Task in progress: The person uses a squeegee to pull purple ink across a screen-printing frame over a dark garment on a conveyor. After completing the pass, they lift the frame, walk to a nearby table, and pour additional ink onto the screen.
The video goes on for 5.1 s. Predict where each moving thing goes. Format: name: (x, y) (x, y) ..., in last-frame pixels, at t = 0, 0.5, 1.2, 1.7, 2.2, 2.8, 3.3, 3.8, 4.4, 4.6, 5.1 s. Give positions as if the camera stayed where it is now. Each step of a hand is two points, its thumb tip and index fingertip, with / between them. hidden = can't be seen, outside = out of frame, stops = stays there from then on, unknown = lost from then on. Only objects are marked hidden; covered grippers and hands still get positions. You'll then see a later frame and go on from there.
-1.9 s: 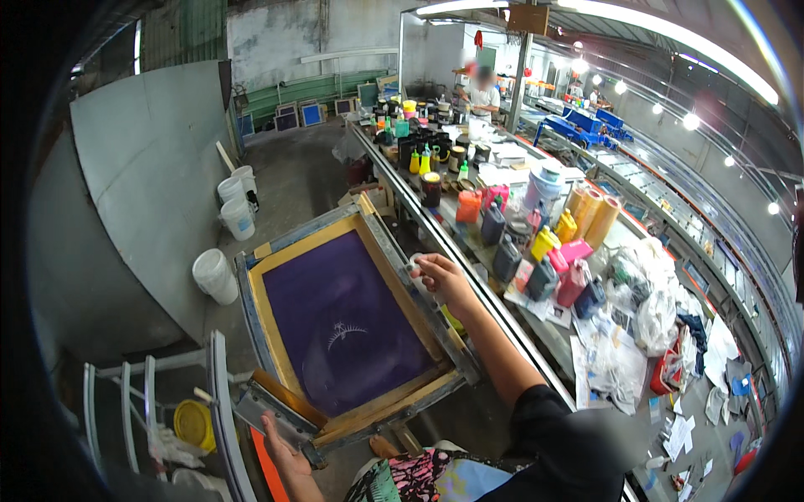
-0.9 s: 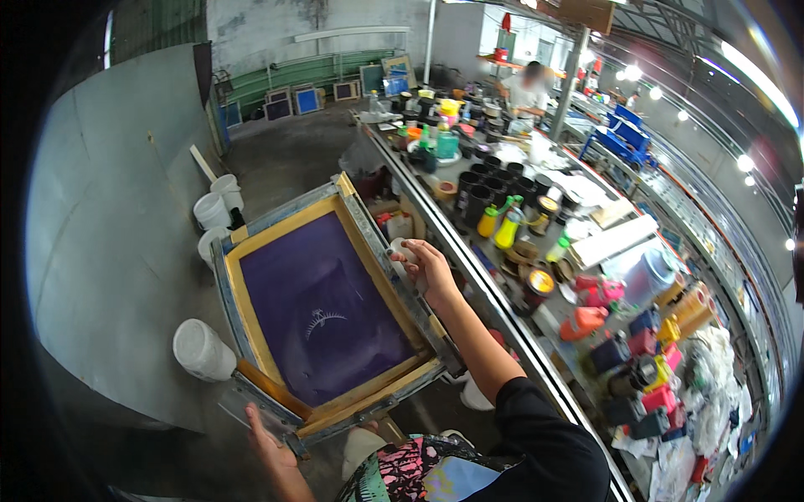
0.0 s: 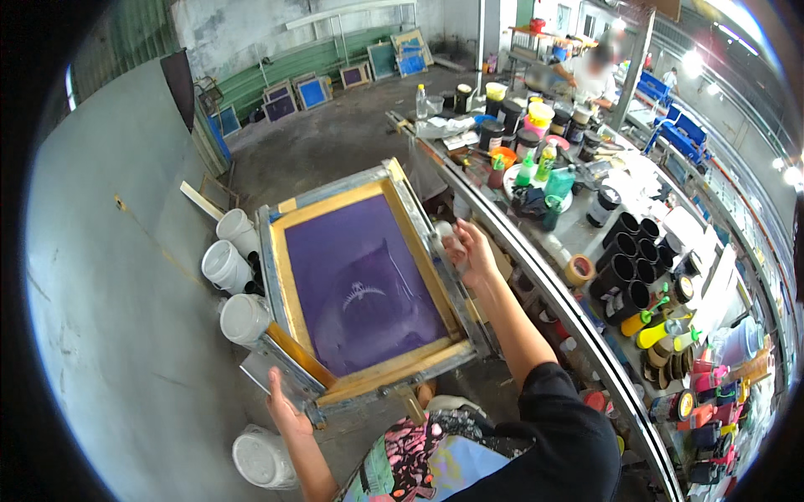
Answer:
purple screen-printing frame: (362, 284) (283, 224) (288, 142) (302, 112) (337, 86) (405, 105) (422, 110) (427, 110) stops
metal-handled squeegee with amber blade: (284, 365) (232, 313) (240, 184) (261, 144) (302, 99) (386, 94) (409, 98) (424, 107) (422, 108) (424, 105) (428, 101)
left hand: (265, 378)/(273, 369) (221, 313)/(220, 316) (231, 179)/(234, 187) (259, 140)/(258, 145) (299, 94)/(300, 101) (386, 89)/(386, 95) (410, 93)/(410, 99) (425, 102)/(426, 110) (425, 104)/(425, 110) (425, 100)/(426, 106) (427, 99)/(428, 101)
right hand: (457, 221)/(452, 232) (322, 157)/(319, 166) (325, 116)/(322, 121) (331, 92)/(328, 95) (363, 82)/(360, 86) (421, 117)/(417, 118) (425, 121)/(420, 124) (418, 108)/(420, 112) (368, 25)/(368, 22) (371, 26)/(371, 23) (380, 36)/(381, 34)

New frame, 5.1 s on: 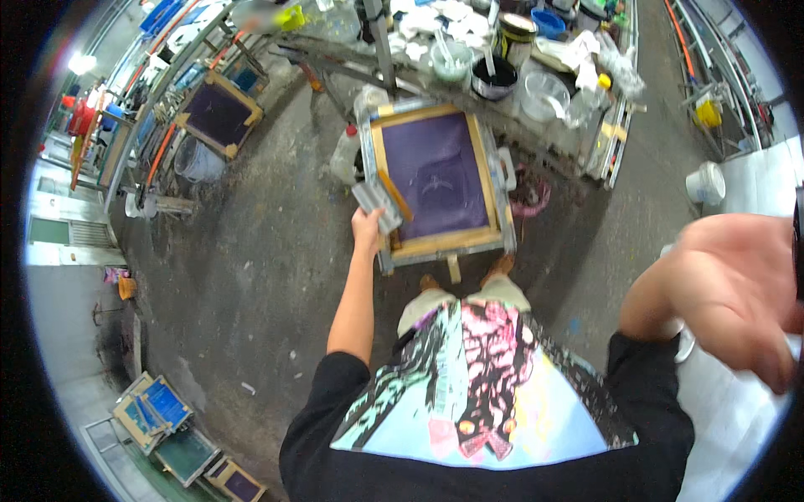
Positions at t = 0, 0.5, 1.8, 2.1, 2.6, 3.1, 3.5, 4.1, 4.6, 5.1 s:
metal-handled squeegee with amber blade: (382, 203) (385, 203) (471, 222) (462, 243) (435, 188) (436, 203) (449, 253) (401, 160) (421, 230) (426, 262)
left hand: (378, 208)/(375, 206) (392, 210)/(382, 212) (460, 233)/(474, 216) (457, 260)/(469, 238) (426, 201)/(436, 185) (427, 211)/(437, 198) (442, 263)/(453, 248) (394, 172)/(399, 159) (408, 238)/(416, 225) (418, 272)/(426, 257)
right hand: (731, 217)/(743, 188) (498, 263)/(514, 232) unknown

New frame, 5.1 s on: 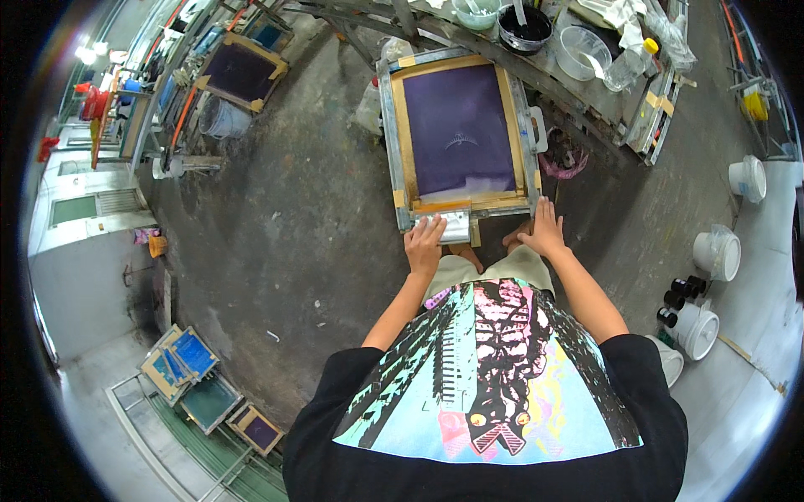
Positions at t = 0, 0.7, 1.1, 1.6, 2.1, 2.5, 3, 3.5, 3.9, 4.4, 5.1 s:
metal-handled squeegee with amber blade: (443, 223) (417, 205) (414, 198) (537, 169) (677, 190) (663, 137) (544, 143) (472, 196) (422, 171) (444, 203) (442, 185)
clear plastic cup with white stirring stick: (583, 54) (583, 54) (583, 54) (583, 54) (582, 54) (579, 73) (500, 150) (454, 242) (412, 251) (385, 250) (424, 249)
left hand: (435, 233)/(444, 218) (422, 224)/(419, 223) (408, 217)/(406, 205) (526, 168)/(528, 112) (577, 86)/(541, 48) (573, 101)/(537, 66) (511, 176)/(460, 147) (474, 247)/(429, 221) (447, 257)/(401, 236) (425, 249)/(372, 238) (452, 257)/(405, 229)

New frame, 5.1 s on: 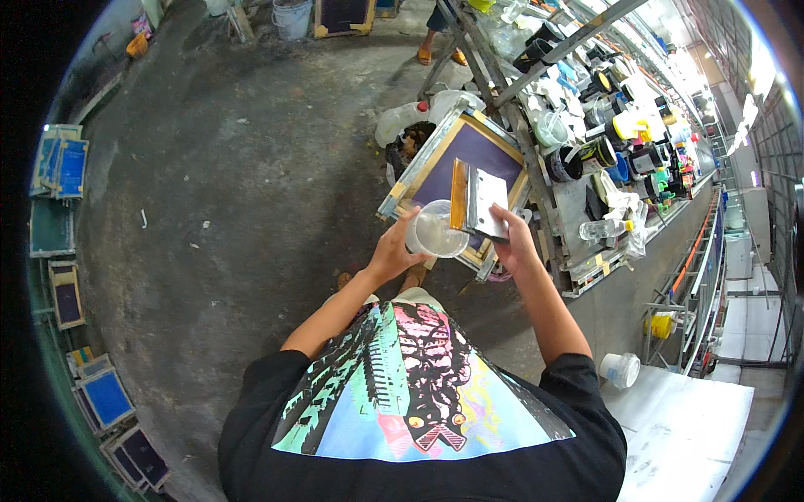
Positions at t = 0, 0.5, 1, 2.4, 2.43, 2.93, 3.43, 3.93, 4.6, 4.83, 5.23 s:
metal-handled squeegee with amber blade: (479, 201) (455, 174) (519, 163) (430, 200) (432, 200) (451, 209) (443, 216) (484, 196) (540, 188) (533, 182) (523, 188)
clear plastic cup with white stirring stick: (438, 230) (440, 244) (399, 216) (367, 208) (369, 207) (392, 208) (392, 219) (429, 208) (487, 180) (480, 172) (472, 166)
left hand: (429, 257)/(418, 210) (430, 270)/(425, 224) (398, 249)/(385, 198) (370, 238)/(341, 204) (372, 237)/(344, 204) (395, 237)/(369, 201) (396, 249)/(370, 215) (424, 232)/(414, 192) (493, 208)/(469, 160) (492, 197)/(467, 150) (488, 188)/(462, 144)
right hand: (494, 206)/(486, 206) (478, 172)/(468, 174) (536, 179)/(525, 173) (440, 207)/(428, 204) (443, 209)/(431, 207) (460, 215)/(454, 200) (446, 209)/(442, 198) (501, 191)/(498, 178) (543, 218)/(574, 205) (534, 213)/(562, 201) (525, 210)/(535, 191)

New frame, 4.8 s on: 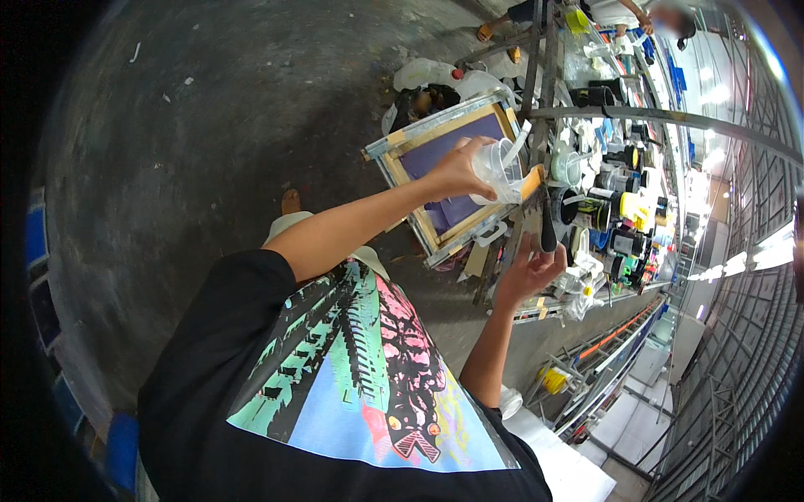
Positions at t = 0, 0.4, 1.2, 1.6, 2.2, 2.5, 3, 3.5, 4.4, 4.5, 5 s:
metal-handled squeegee with amber blade: (540, 210) (529, 211) (519, 204) (544, 209) (538, 212) (530, 206) (525, 206) (531, 182) (459, 180) (435, 177) (424, 161)
clear plastic cup with white stirring stick: (498, 171) (496, 161) (476, 138) (470, 159) (484, 157) (500, 144) (519, 119) (487, 159) (442, 90) (413, 90) (366, 124)
left hand: (493, 200)/(495, 141) (497, 190)/(495, 133) (473, 176)/(465, 110) (463, 192)/(463, 131) (468, 185)/(480, 126) (482, 175)/(499, 115) (504, 157)/(506, 88) (477, 198)/(477, 133) (444, 131)/(424, 71) (421, 133)/(395, 74) (373, 165)/(344, 107)
right hand: (524, 238)/(556, 243) (519, 232)/(539, 220) (519, 233)/(528, 215) (542, 232)/(561, 224) (540, 237)/(554, 229) (529, 230)/(542, 221) (531, 226)/(538, 217) (545, 196)/(543, 187) (465, 194)/(470, 175) (448, 186)/(446, 170) (427, 169)/(412, 159)

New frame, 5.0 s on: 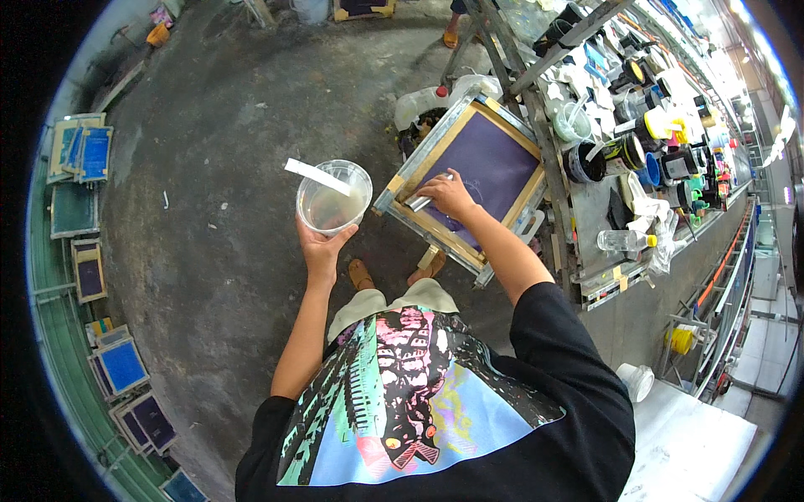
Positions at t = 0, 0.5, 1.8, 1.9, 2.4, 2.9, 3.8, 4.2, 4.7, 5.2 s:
metal-handled squeegee with amber blade: (430, 192) (472, 228) (501, 183) (520, 182) (560, 185) (547, 178) (552, 170) (544, 169) (540, 177) (526, 191)
clear plastic cup with white stirring stick: (334, 197) (379, 189) (448, 205) (462, 199) (493, 164) (482, 152) (445, 141) (459, 152) (458, 148) (459, 101)
left hand: (355, 227)/(312, 193) (389, 220)/(358, 183) (442, 231)/(433, 181) (457, 228)/(447, 177) (502, 196)/(479, 134) (500, 183)/(466, 122) (460, 181)/(422, 120) (472, 194)/(438, 129) (470, 186)/(436, 122) (475, 148)/(422, 81)
right hand: (436, 197)/(418, 195) (477, 234)/(465, 224) (518, 187)/(521, 170) (535, 197)/(549, 177) (560, 219)/(595, 207) (550, 216)/(566, 194) (562, 201)/(577, 185) (558, 198)/(577, 175) (555, 205)/(571, 184) (545, 206)/(551, 187)

